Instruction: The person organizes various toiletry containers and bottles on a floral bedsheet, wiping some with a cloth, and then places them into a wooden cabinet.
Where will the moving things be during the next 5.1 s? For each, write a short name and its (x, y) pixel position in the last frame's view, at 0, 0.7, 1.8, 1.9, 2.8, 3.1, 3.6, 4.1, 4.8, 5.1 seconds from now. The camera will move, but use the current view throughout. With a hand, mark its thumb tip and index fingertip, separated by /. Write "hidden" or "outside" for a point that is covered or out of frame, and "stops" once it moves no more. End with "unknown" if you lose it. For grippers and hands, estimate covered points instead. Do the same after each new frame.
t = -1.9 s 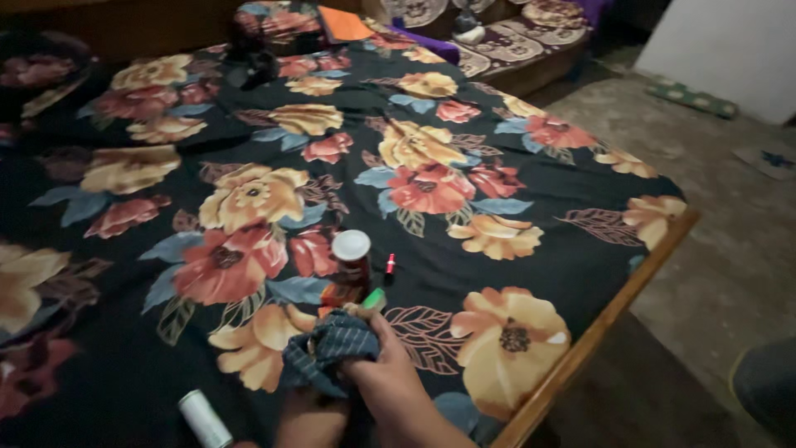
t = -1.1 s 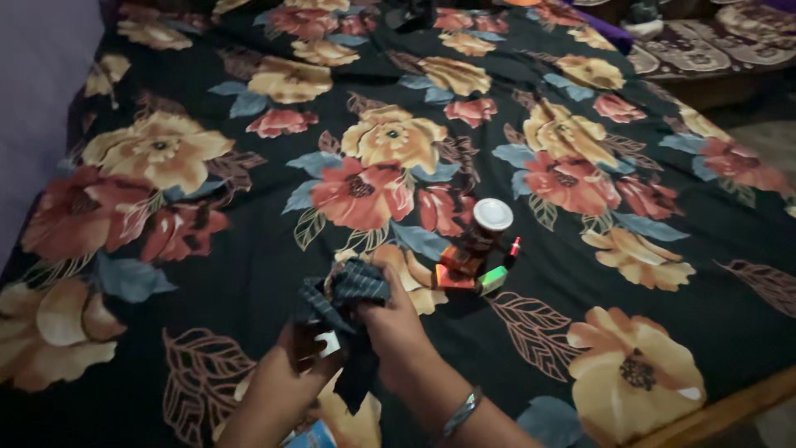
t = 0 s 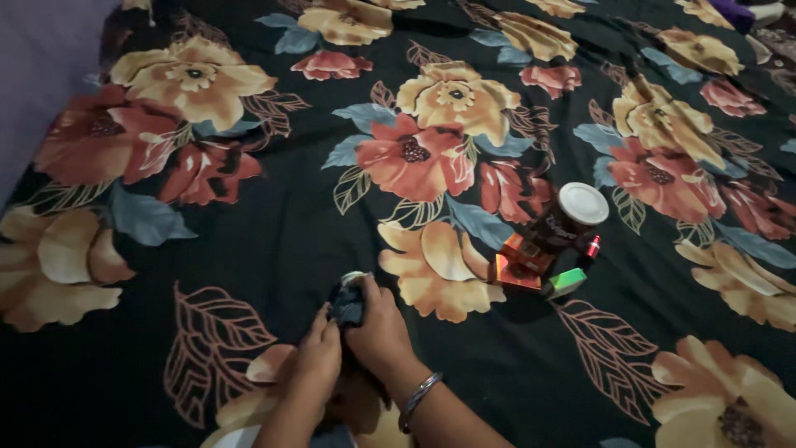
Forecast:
dark blue striped cloth: (347, 307) (486, 319) (317, 411) (324, 405) (418, 305) (375, 363) (316, 426) (349, 426) (458, 378) (510, 313)
slim pale green-white cylindrical bottle: (351, 289) (498, 293) (511, 310) (511, 310) (511, 310) (511, 310) (511, 310) (511, 310) (511, 310) hidden
curvy white bottle with silver cap: hidden hidden (280, 402) (291, 400) (457, 262) (438, 279) (438, 279) (438, 279) (438, 279) hidden
orange spray can with black label: hidden hidden hidden hidden hidden hidden hidden (306, 413) (390, 338) (447, 268)
left hand: (329, 325)/(321, 314) (451, 331)/(445, 314) (267, 434)/(260, 414) (285, 422)/(270, 411) (378, 310)/(379, 294) (329, 372)/(341, 349) (274, 421)/(293, 416) (279, 391)/(265, 381) (404, 336)/(392, 335) (470, 267)/(451, 253)
right hand: (344, 321)/(362, 274) (483, 337)/(500, 293) (323, 406)/(353, 368) (335, 396)/(359, 366) (429, 321)/(439, 267) (376, 381)/(386, 334) outside outside/(346, 399) (458, 395)/(471, 333) (498, 362)/(523, 252)

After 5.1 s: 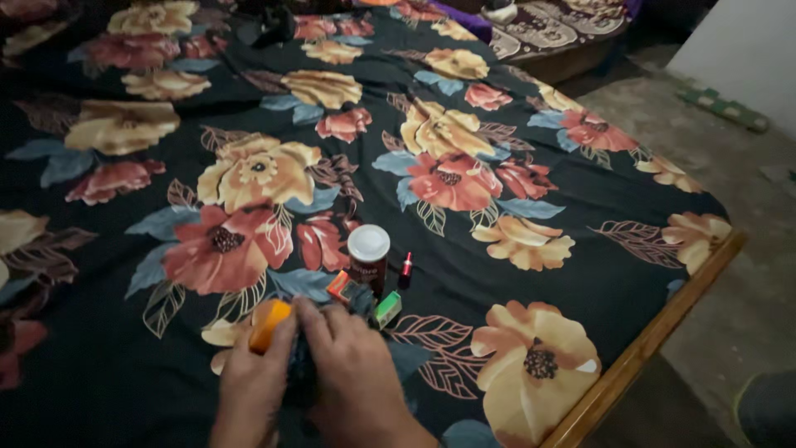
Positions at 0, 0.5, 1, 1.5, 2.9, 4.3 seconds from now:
dark blue striped cloth: (311, 355) (349, 305) (358, 306) (357, 291) (440, 268) (439, 230)
orange spray can with black label: (271, 330) (313, 257) (327, 241) (336, 253) (329, 277) (365, 286)
left hand: (287, 322)/(276, 312) (343, 232)/(343, 241) (352, 224)/(347, 227) (345, 194)/(355, 209) (297, 202)/(306, 216) (413, 290)/(417, 263)
right hand: (317, 398)/(302, 301) (332, 343)/(356, 257) (348, 341)/(359, 270) (344, 318)/(339, 274) (400, 267)/(371, 265) (454, 228)/(449, 231)

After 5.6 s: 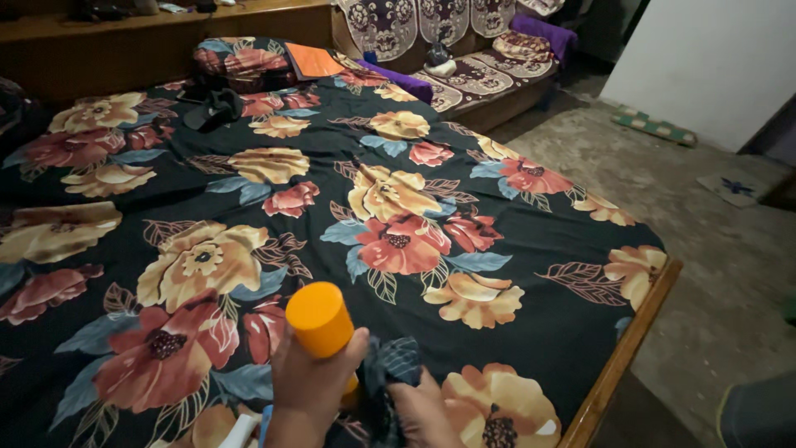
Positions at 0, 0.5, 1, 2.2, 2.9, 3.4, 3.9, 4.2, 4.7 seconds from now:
dark blue striped cloth: (391, 380) (439, 393) (397, 403) (264, 427) (282, 354) (279, 350) (292, 322) (336, 296) (331, 310)
blue spray can with silver cap: (273, 436) (273, 436) (273, 436) (231, 435) (258, 407) (252, 335) (246, 303) (289, 312) (288, 320)
orange spray can with black label: (323, 339) (402, 377) (436, 343) stops
left hand: (362, 334)/(330, 311) (425, 371)/(386, 373) (368, 388)/(376, 389) (239, 433)/(213, 418) (262, 331)/(262, 305) (270, 286)/(266, 284) (267, 254)/(258, 251) (268, 234)/(278, 229) (278, 262)/(276, 263)
right hand: (384, 373)/(386, 354) (427, 400)/(430, 384) (389, 409)/(394, 390) (267, 443)/(276, 383) (235, 397)/(252, 336) (244, 399)/(283, 283) (257, 376)/(295, 253) (297, 347)/(286, 297) (304, 353)/(295, 289)

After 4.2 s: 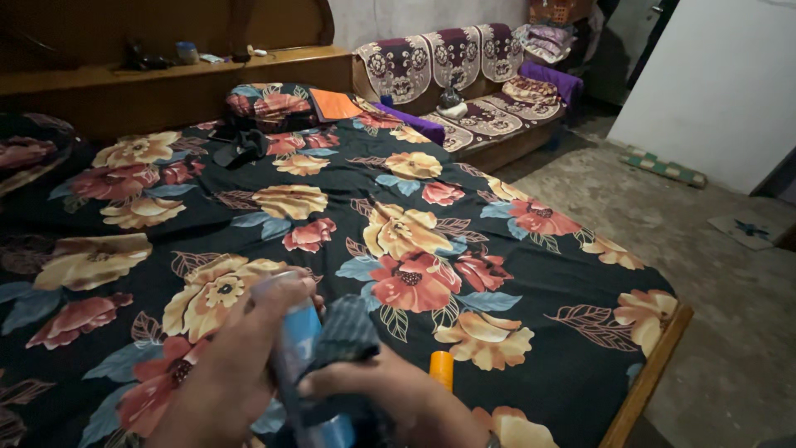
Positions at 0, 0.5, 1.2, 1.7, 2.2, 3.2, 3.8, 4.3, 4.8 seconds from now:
dark blue striped cloth: (347, 342) (342, 355) (389, 381) (380, 356) (358, 312) (398, 368) (417, 380) (494, 390) (379, 391)
blue spray can with silver cap: (305, 355) (303, 360) (312, 346) (332, 335) (307, 366) (376, 374) (386, 381) (470, 412) (468, 411)
left hand: (291, 285)/(299, 279) (297, 308)/(295, 308) (291, 311)/(312, 320) (335, 294)/(328, 299) (346, 368)/(347, 321) (384, 381)/(372, 347) (396, 359)/(390, 363) (443, 382)/(456, 402) (351, 395)/(369, 402)
right hand: (312, 388)/(303, 341) (317, 394)/(311, 333) (357, 384)/(362, 336) (396, 329)/(355, 326) (350, 312)/(360, 304) (388, 332)/(382, 333) (400, 408)/(395, 378) (475, 407)/(492, 392) (367, 404)/(378, 385)

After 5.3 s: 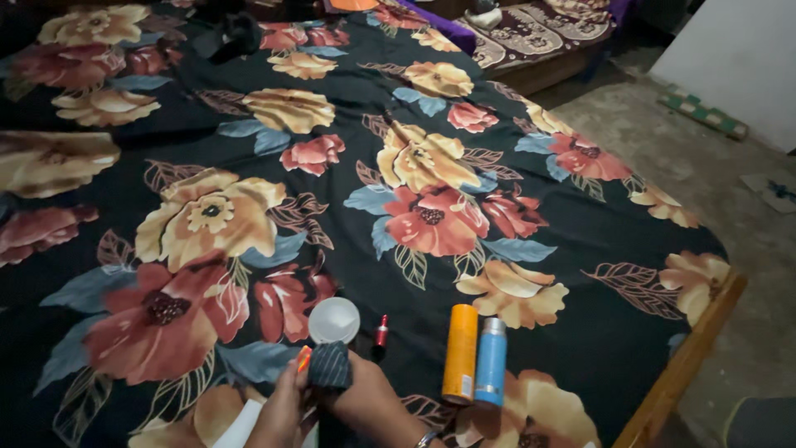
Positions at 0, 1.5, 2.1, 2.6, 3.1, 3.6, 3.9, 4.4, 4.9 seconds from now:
dark blue striped cloth: (328, 368) (252, 401) (323, 374) (362, 327) (337, 337) (348, 349) (397, 397) (422, 325) (424, 305)
curvy white bottle with silver cap: (241, 426) outside (267, 384) (338, 334) (301, 302) (307, 311) (320, 321) (344, 339) (373, 373)
left hand: (291, 366)/(321, 363) outside/(247, 416) (263, 332)/(266, 319) (324, 317)/(334, 306) (300, 260)/(319, 283) (310, 272)/(327, 288) (291, 262)/(310, 281) (333, 283)/(335, 289) (399, 391)/(390, 343)
right hand: (315, 392)/(319, 363) (248, 433)/(266, 369) (279, 437)/(279, 385) (314, 368)/(325, 308) (329, 397)/(357, 285) (331, 396)/(370, 283) (366, 336)/(348, 344) (435, 285)/(403, 307) (391, 314)/(410, 310)

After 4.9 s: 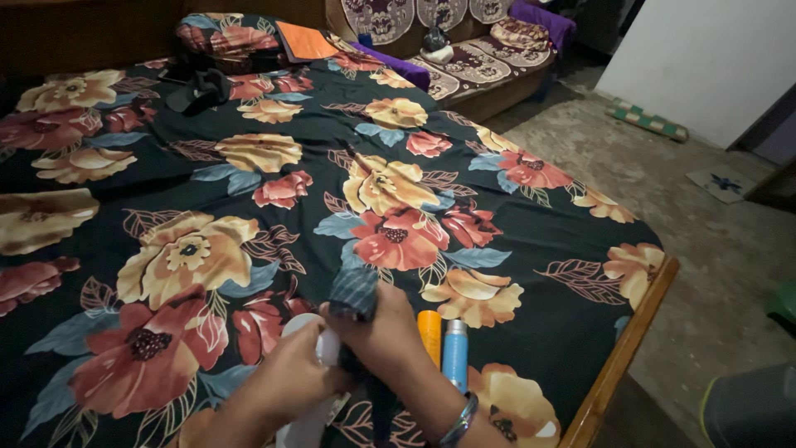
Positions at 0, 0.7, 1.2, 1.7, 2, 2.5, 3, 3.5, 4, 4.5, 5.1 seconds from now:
dark blue striped cloth: (354, 301) (387, 296) (421, 293) (484, 312) (478, 309) (356, 330) (275, 396) (279, 429) (273, 403) (341, 350) (356, 319)
slim pale green-white cylindrical bottle: (279, 433) (279, 433) (279, 433) (279, 433) (279, 433) (279, 433) (279, 433) (266, 439) (254, 444) (301, 364) hidden
curvy white bottle with silver cap: (323, 367) (342, 359) (394, 368) (482, 369) (479, 358) (474, 342) stops
blue spray can with silver cap: (454, 357) (454, 357) (454, 357) (454, 357) (456, 357) (429, 348) stops
left hand: (346, 379)/(339, 341) (361, 370)/(359, 327) (404, 350)/(394, 313) (443, 311)/(457, 324) (448, 318)/(457, 342) (311, 330)/(350, 345) (247, 391)/(285, 401) (259, 421)/(282, 427) (250, 403)/(262, 399) (322, 381)/(321, 351) (366, 380)/(367, 356)
right hand: (326, 311)/(344, 307) (355, 305)/(364, 304) (403, 305)/(417, 296) (477, 320)/(482, 302) (472, 318)/(478, 302) (343, 346)/(348, 326) (272, 414)/(289, 386) (292, 443)/(297, 399) (261, 422)/(262, 389) (307, 381)/(307, 355) (357, 338)/(373, 298)

